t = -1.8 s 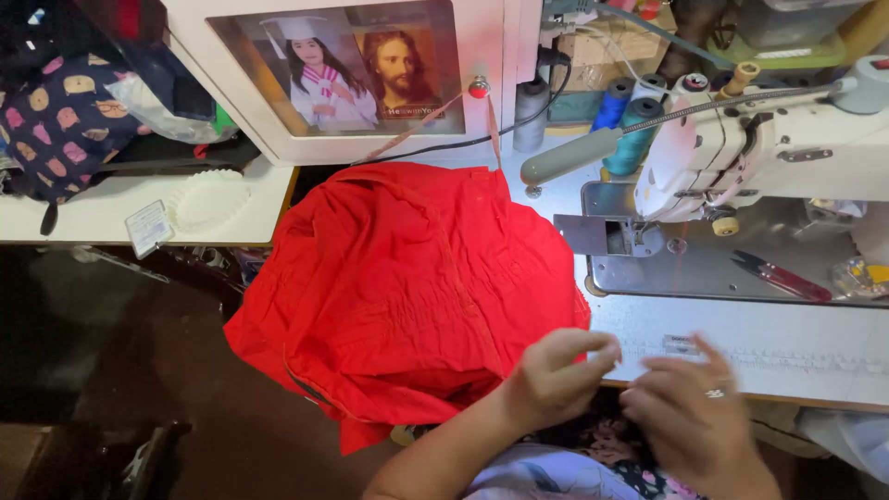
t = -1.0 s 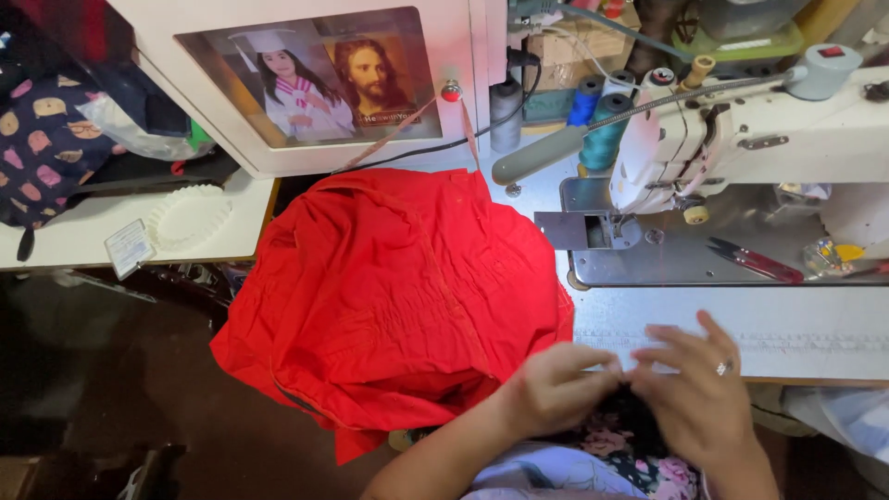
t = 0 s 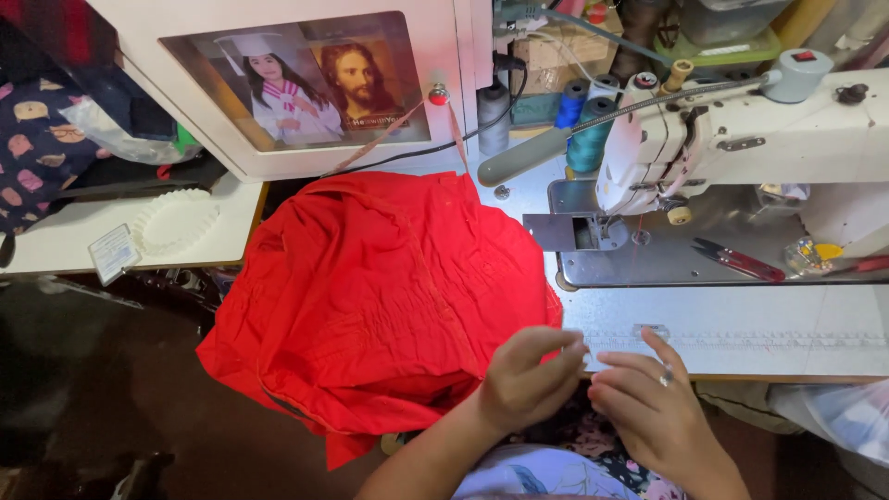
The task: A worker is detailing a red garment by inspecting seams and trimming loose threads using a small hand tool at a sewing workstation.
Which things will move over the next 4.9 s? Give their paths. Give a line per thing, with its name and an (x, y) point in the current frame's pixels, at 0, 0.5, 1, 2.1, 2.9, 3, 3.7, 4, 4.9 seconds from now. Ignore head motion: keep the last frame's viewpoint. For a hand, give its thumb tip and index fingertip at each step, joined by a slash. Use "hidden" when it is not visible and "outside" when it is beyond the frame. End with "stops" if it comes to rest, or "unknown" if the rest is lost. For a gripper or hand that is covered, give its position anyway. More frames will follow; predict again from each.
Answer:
small metal bobbin with red thread: (583, 353) (626, 380) (602, 360) (614, 365) (615, 358) (636, 386) (612, 350) (614, 353) (615, 408)
left hand: (578, 366)/(581, 345) (616, 394)/(623, 377) (595, 376)/(603, 359) (616, 365)/(607, 388) (608, 365)/(615, 347) (636, 385)/(596, 406) (604, 358)/(607, 343) (604, 366)/(613, 348) (605, 419)/(608, 413)
right hand: (600, 402)/(595, 398) (648, 359)/(634, 358) (615, 364)/(612, 360) (616, 383)/(615, 374) (631, 378)/(630, 365) (638, 349)/(631, 346) (604, 327)/(604, 329) (628, 363)/(619, 349) (621, 390)/(599, 373)

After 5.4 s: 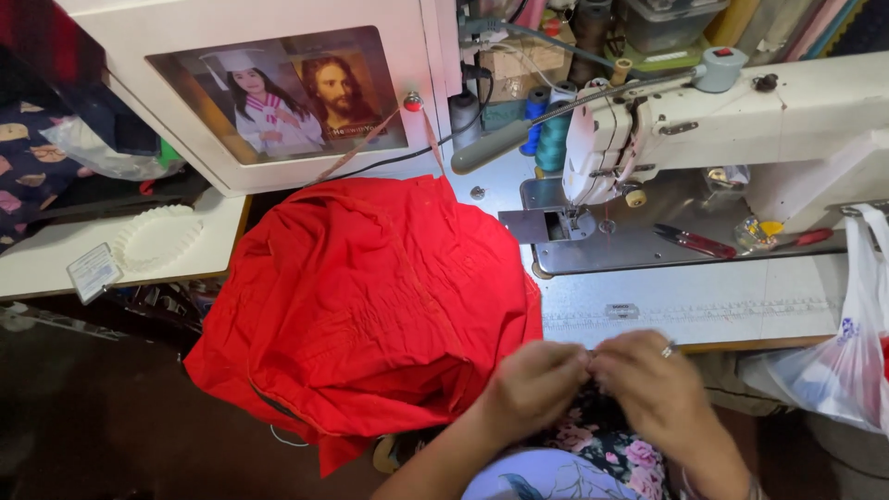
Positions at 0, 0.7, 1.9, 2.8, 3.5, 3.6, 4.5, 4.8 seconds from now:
small metal bobbin with red thread: (588, 360) (596, 359) (526, 335) (618, 361) (610, 345) (597, 331) (615, 332) (618, 304)
left hand: (586, 373)/(582, 357) (587, 373)/(589, 359) (519, 348)/(514, 333) (611, 384)/(609, 366) (605, 351)/(598, 363) (594, 345)/(591, 334) (606, 344)/(609, 328) (609, 314)/(618, 299)
right hand: (610, 379)/(591, 364) (611, 354)/(601, 341) (569, 378)/(566, 372) (631, 361)/(626, 361) (618, 330)/(613, 332) (605, 363)/(608, 369) (618, 317)/(608, 313) (635, 281)/(629, 284)

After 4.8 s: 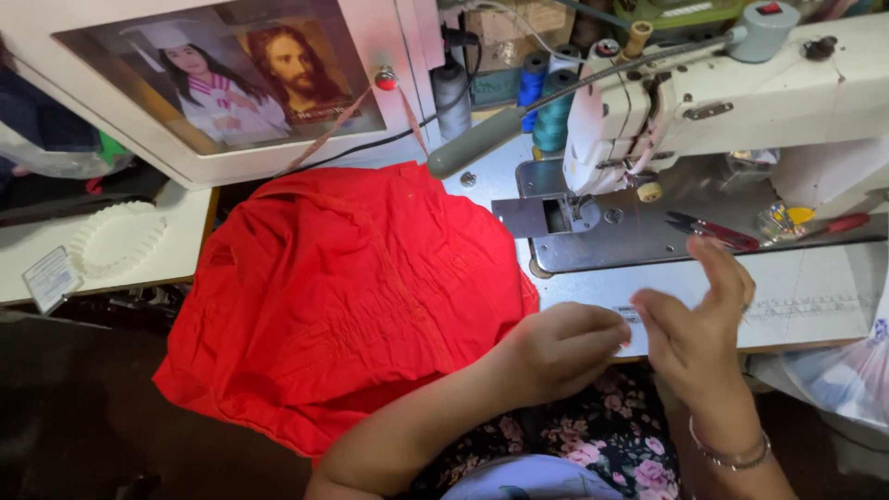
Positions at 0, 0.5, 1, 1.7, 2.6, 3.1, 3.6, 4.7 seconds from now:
small metal bobbin with red thread: (624, 337) (605, 268) (588, 256) (610, 368) (654, 445) (617, 429) (604, 413) (602, 406)
left hand: (613, 349)/(624, 331) (600, 282)/(606, 275) (583, 264)/(586, 255) (599, 373)/(614, 365) (640, 468)/(651, 446) (607, 447)/(610, 427) (602, 413)/(587, 441) (594, 424)/(598, 405)
right hand: (644, 298)/(636, 300) (608, 267)/(607, 267) (595, 274)/(594, 272) (643, 304)/(634, 309) (661, 406)/(647, 408) (605, 421)/(614, 432) (631, 416)/(603, 406) (596, 354)/(595, 356)

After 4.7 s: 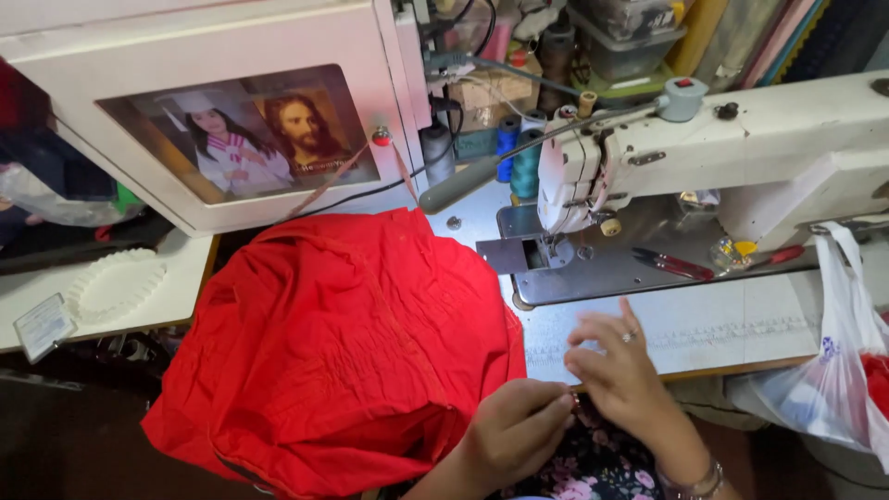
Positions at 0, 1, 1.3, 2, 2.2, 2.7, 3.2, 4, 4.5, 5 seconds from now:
small metal bobbin with red thread: (574, 399) (570, 383) (558, 385) (569, 367) (627, 412) (570, 367) (591, 385) (552, 361) (546, 386) (528, 386)
left hand: (568, 417)/(570, 397) (564, 404)/(565, 384) (552, 395)/(552, 382) (564, 383)/(567, 361) (622, 423)/(621, 416) (564, 378)/(565, 363) (557, 386)/(561, 369) (549, 375)/(549, 361) (544, 401)/(542, 385) (527, 401)/(525, 385)
right hand: (571, 363)/(570, 366) (585, 408)/(568, 404) (584, 436)/(568, 429) (611, 413)/(595, 426) (663, 352)/(645, 370) (604, 400)/(618, 408) (599, 364)/(588, 371) (558, 335)/(561, 343) (573, 368)/(564, 380) (553, 444)/(548, 442)

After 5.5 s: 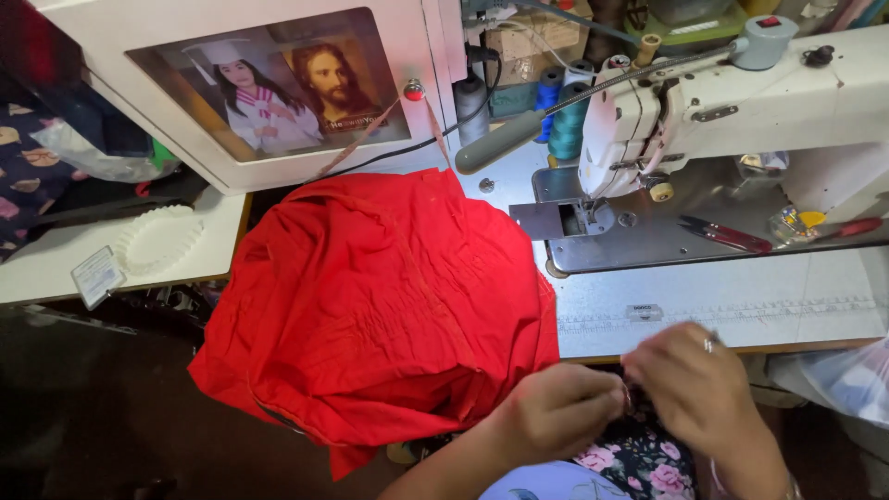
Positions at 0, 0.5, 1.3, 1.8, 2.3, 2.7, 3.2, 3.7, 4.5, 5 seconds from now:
small metal bobbin with red thread: (624, 396) (597, 385) (594, 371) (592, 356) (610, 369) (594, 341) (597, 337) (638, 382) (619, 370) (601, 348)
left hand: (617, 407)/(610, 402) (590, 405)/(592, 386) (592, 378)/(566, 407) (590, 352)/(588, 381) (600, 385)/(603, 367) (586, 353)/(589, 340) (589, 350)/(594, 332) (630, 398)/(632, 381) (619, 376)/(592, 407) (593, 366)/(597, 347)
right hand: (636, 367)/(627, 363) (607, 368)/(602, 368) (603, 387)/(611, 393) (649, 401)/(626, 384) (626, 343)/(615, 334) (605, 365)/(599, 356) (613, 404)/(607, 391) (645, 350)/(646, 358) (644, 368)/(622, 339) (640, 387)/(625, 390)

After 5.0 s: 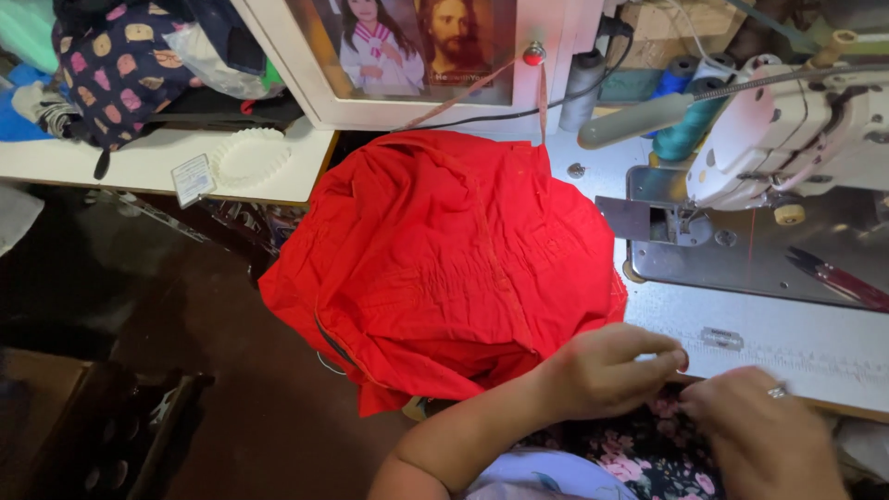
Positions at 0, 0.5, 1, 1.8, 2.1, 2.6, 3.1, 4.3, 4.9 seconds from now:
small metal bobbin with red thread: (682, 360) (691, 375) (674, 351) (706, 387) (682, 352) (709, 383) (686, 337) (693, 222) (689, 237)
left hand: (667, 376)/(679, 358) (677, 392)/(687, 371) (664, 359)/(673, 348) (696, 399)/(693, 383) (672, 360)/(680, 345) (700, 396)/(703, 380) (674, 345)/(682, 335) (685, 229)/(686, 221) (685, 242)/(693, 234)
right hand: (704, 410)/(685, 409) (693, 376)/(678, 367) (683, 413)/(667, 406) (713, 381)/(708, 380) (707, 421)/(683, 401) (705, 352)/(710, 365) (672, 379)/(679, 388) (669, 314)/(665, 315) (717, 247)/(693, 254)

